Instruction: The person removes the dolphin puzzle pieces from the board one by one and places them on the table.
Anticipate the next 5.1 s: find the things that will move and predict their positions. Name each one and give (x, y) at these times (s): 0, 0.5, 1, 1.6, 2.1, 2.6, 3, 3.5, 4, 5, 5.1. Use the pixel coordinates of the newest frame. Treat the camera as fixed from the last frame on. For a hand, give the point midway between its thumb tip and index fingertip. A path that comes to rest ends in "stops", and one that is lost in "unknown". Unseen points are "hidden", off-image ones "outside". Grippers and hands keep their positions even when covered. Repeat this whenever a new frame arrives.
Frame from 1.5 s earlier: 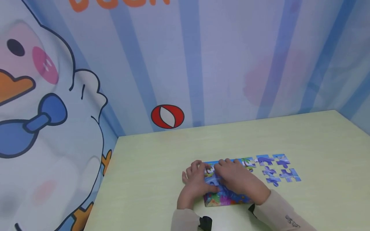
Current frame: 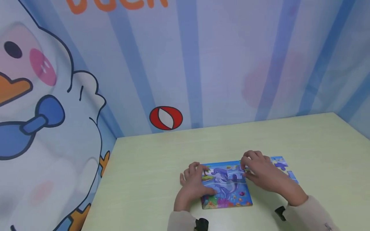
blue puzzle piece with white streak: (235, 175) (250, 177) (255, 183) stops
right hand: (238, 169) (252, 171) (256, 176) (255, 176) (252, 174) (241, 182) (237, 187) (237, 189) (239, 186) stops

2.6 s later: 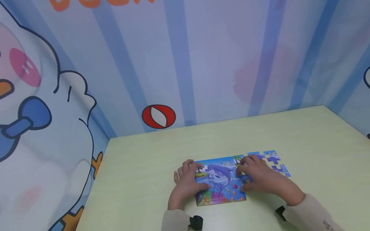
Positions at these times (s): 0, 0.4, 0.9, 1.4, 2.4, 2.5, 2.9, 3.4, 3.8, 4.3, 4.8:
blue corner puzzle piece with red fish: (234, 187) (234, 186) (235, 186) (235, 185) (236, 184) (237, 183) (239, 181) (247, 184) (258, 186) (277, 189) (289, 191)
right hand: (234, 178) (230, 183) (231, 185) (232, 181) (232, 180) (233, 180) (238, 177) (246, 180) (256, 181) (273, 184) (285, 188)

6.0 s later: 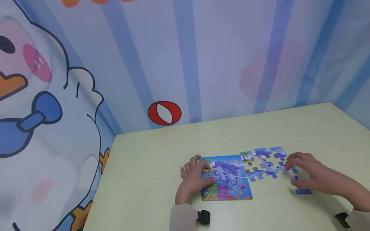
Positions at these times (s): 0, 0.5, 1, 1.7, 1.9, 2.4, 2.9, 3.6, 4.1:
right hand: (278, 173) (265, 166) (250, 163) (238, 165) (235, 169) (230, 173) (230, 177) stops

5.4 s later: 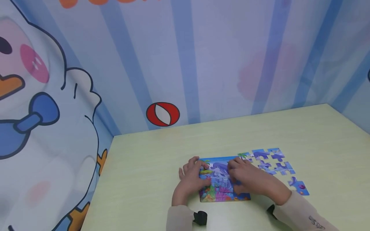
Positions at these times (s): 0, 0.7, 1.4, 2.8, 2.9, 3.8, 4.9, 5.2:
puzzle piece with purple dolphin tail: (228, 186) (229, 184) (230, 187) (259, 173) (263, 172) (278, 188) stops
right hand: (232, 180) (228, 182) (232, 182) (257, 169) (261, 169) (274, 183) (257, 176) (250, 171)

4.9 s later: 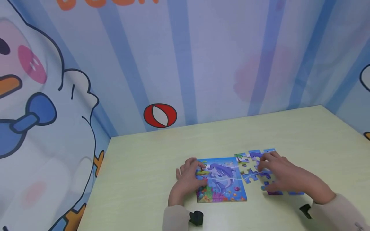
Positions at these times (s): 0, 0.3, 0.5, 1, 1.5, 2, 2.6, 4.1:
puzzle piece with green and pink coral: (209, 191) (209, 191) (209, 191) (209, 191) (209, 191) (210, 187) (209, 187) (232, 180)
right hand: (253, 177) (247, 172) (243, 171) (232, 172) (216, 174) (209, 179) (209, 182) (230, 174)

